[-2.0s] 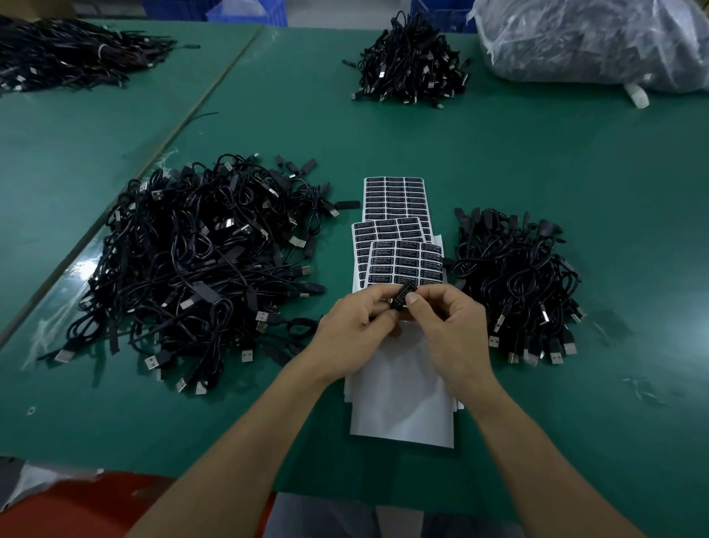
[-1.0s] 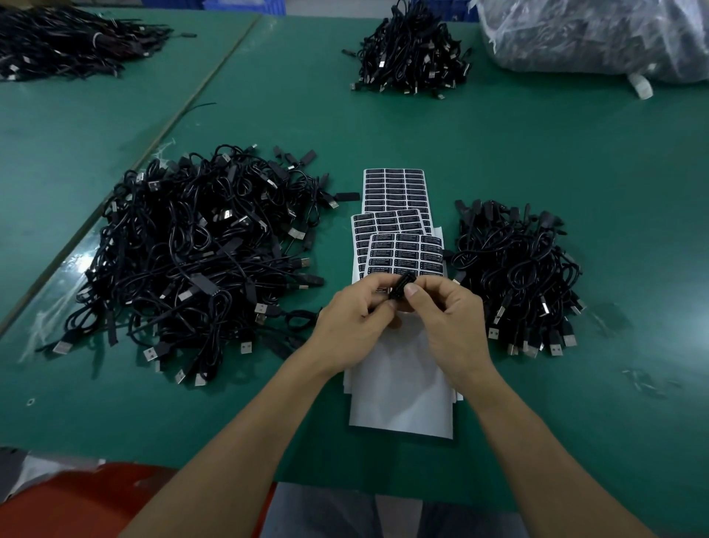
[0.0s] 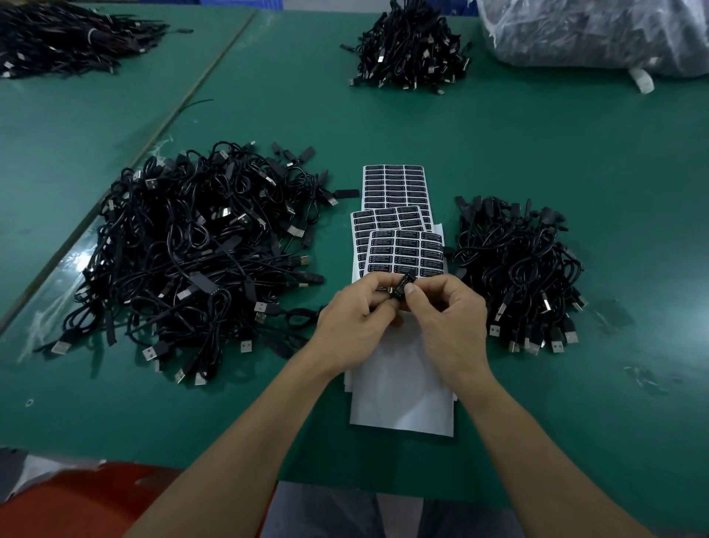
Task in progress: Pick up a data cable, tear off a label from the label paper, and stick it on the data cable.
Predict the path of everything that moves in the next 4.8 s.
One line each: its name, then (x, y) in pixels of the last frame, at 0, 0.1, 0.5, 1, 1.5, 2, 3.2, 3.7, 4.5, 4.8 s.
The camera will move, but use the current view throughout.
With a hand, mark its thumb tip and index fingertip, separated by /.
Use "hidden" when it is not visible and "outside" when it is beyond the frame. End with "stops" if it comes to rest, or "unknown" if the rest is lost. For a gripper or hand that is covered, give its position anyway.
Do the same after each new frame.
black USB data cable: (397, 293) (397, 293) (396, 293) (398, 290) (399, 291) (398, 289) (371, 293) (514, 207) hidden hidden
small black label: (404, 283) (405, 283) (404, 283) (404, 281) (406, 281) (409, 280) (318, 219) hidden hidden hidden
left hand: (395, 300)/(401, 279) (394, 299)/(400, 279) (396, 301)/(400, 282) (399, 291)/(405, 282) (397, 292)/(406, 284) (396, 292)/(410, 285) (331, 217)/(329, 228) (316, 243)/(325, 253) (296, 269)/(302, 248) (288, 257)/(285, 255)
right hand: (407, 285)/(409, 287) (407, 285)/(409, 287) (406, 285)/(407, 287) (407, 284)/(407, 287) (409, 285)/(408, 291) (402, 284)/(426, 276) (366, 285)/(360, 293) (506, 210)/(526, 185) (400, 299)/(394, 295) (402, 300)/(396, 296)

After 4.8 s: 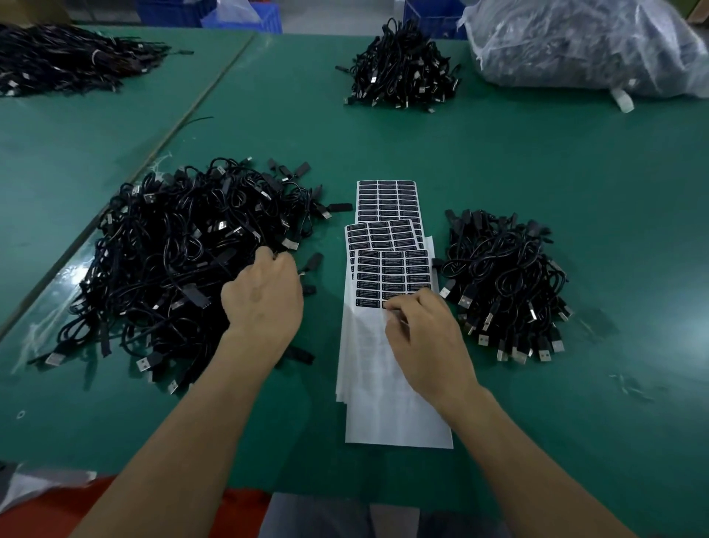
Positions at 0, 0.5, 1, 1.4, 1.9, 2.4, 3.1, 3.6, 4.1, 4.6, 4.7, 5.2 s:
black USB data cable: (306, 268) (359, 264) (350, 286) (327, 273) (325, 270) (333, 310) (406, 228) (368, 274) (368, 284) (382, 308) (380, 311) (379, 284)
half-used sheet of black labels: (394, 341) (402, 340) (394, 345) (394, 345) (394, 345) (394, 345) (394, 345) (394, 345) (399, 358) (410, 357) (399, 353) (380, 350)
left hand: (282, 269)/(279, 267) (344, 260)/(347, 245) (345, 283)/(343, 282) (328, 278)/(311, 245) (299, 273)/(306, 261) (317, 287)/(303, 256) (266, 251)/(274, 235) (328, 265)/(333, 257) (353, 283)/(353, 283) (385, 300)/(382, 293) (379, 298)/(379, 297) (368, 281)/(368, 288)
right hand: (393, 310)/(388, 307) (372, 314)/(384, 274) (381, 286)/(377, 273) (425, 232)/(417, 234) (406, 249)/(400, 256) (333, 280)/(343, 283) (406, 238)/(389, 250) (389, 283)/(364, 267) (386, 300)/(403, 271) (387, 320)/(413, 293) (393, 307)/(406, 294) (396, 301)/(404, 283)

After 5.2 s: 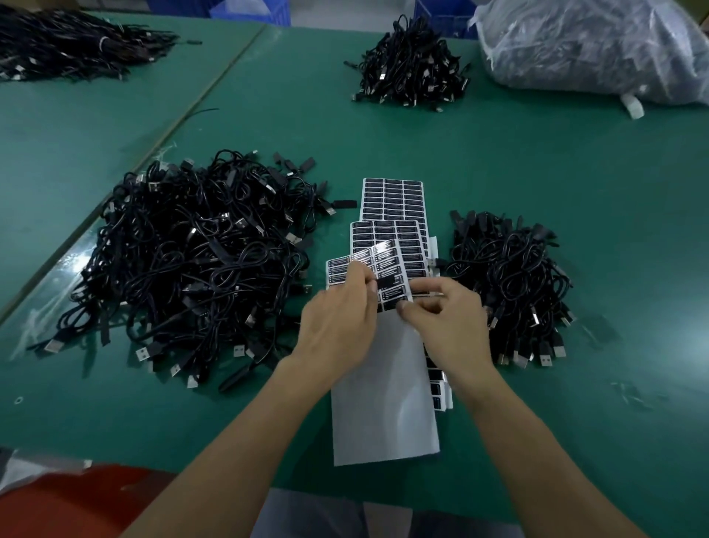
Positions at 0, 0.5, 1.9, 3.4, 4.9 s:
black USB data cable: (381, 283) (363, 283) (356, 292) (370, 283) (369, 291)
half-used sheet of black labels: (381, 349) (382, 353) (372, 360) stops
small black label: (393, 303) (393, 303) (394, 299) (394, 256) (381, 278)
left hand: (371, 280)/(370, 287) (373, 287)/(367, 305) (385, 300)/(359, 305) (364, 283)/(370, 296) (370, 293)/(375, 298)
right hand: (398, 301)/(407, 283) (402, 297)/(408, 284) (403, 307)/(415, 307) (371, 287)/(392, 259) (383, 283)/(378, 287)

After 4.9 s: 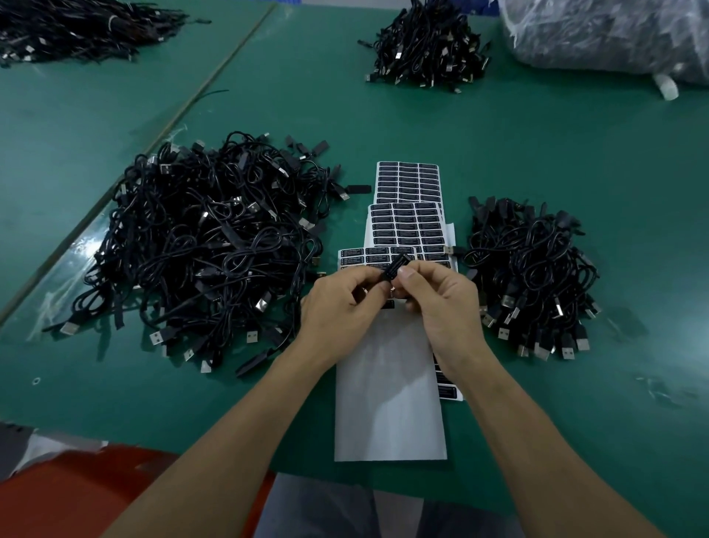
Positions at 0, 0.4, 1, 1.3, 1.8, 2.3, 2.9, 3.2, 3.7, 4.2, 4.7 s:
black USB data cable: (384, 278) (386, 279) (385, 278) (385, 279) (387, 277) (387, 277) (388, 275) (387, 268) (379, 244) (402, 262) (539, 217)
small black label: (397, 265) (396, 267) (394, 266) (394, 265) (394, 265) (392, 265) (395, 263) (394, 261) (380, 233) (341, 202) hidden
left hand: (385, 281)/(390, 286) (389, 282)/(393, 286) (390, 281)/(398, 281) (392, 281)/(398, 281) (390, 280)/(394, 284) (386, 276)/(390, 285) (387, 277)/(391, 285) (391, 276)/(388, 283) (381, 244)/(384, 243) (358, 207)/(350, 224) (328, 262)/(302, 254)
right hand: (400, 271)/(394, 275) (399, 272)/(393, 275) (397, 271)/(391, 274) (397, 273)/(391, 276) (397, 275)/(392, 277) (393, 275)/(391, 275) (388, 263)/(398, 254) (386, 261)/(382, 266) (377, 271)/(377, 252) (398, 263)/(387, 261) (503, 237)/(552, 198)

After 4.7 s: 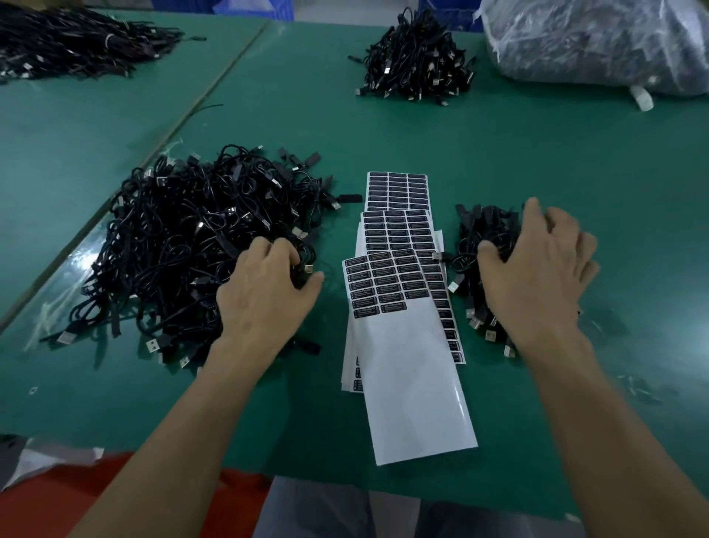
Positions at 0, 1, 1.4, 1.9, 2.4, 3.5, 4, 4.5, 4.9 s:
black USB data cable: (299, 273) (319, 255) (329, 259) (341, 275) (353, 279) (296, 276) (346, 309) (376, 290) (385, 297)
half-used sheet of black labels: (401, 347) (401, 347) (401, 347) (401, 347) (401, 347) (401, 347) (401, 347) (401, 347) (428, 355)
left hand: (320, 269)/(295, 261) (305, 229)/(273, 241) (328, 257)/(314, 252) (326, 268)/(318, 248) (354, 291)/(340, 260) (221, 235)/(231, 236) (330, 259)/(325, 238) (366, 273)/(359, 312) (374, 287)/(371, 297)
right hand: (487, 241)/(532, 204) (357, 277)/(348, 270) (401, 254)/(389, 257) (351, 305)/(347, 305) (348, 266)/(349, 275) (332, 262)/(320, 285) (371, 307)/(370, 300) (395, 300)/(383, 300) (389, 308)/(412, 260)

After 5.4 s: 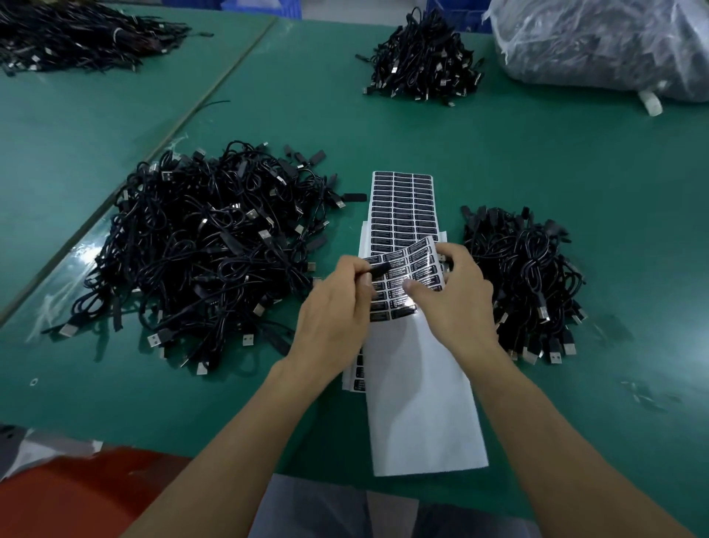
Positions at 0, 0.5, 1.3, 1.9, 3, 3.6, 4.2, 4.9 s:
black USB data cable: (374, 270) (382, 269) (371, 298) (367, 295) (354, 291) (364, 279) (365, 287) (364, 291)
half-used sheet of black labels: (417, 349) (399, 340) (395, 332) (396, 332) (379, 343) stops
small black label: (403, 312) (403, 312) (391, 291) (387, 277) (373, 269) (385, 258) (381, 268) (378, 272)
left hand: (366, 275)/(373, 280) (366, 286)/(383, 289) (401, 299)/(395, 296) (385, 289)/(391, 294) (378, 277)/(383, 281) (370, 278)/(367, 263) (381, 284)/(381, 261) (385, 284)/(382, 260)
right hand: (405, 278)/(433, 244) (402, 300)/(401, 272) (404, 296)/(415, 262) (408, 299)/(414, 262) (385, 277)/(391, 287) (392, 261)/(392, 264) (387, 274)/(379, 283) (383, 277)/(380, 284)

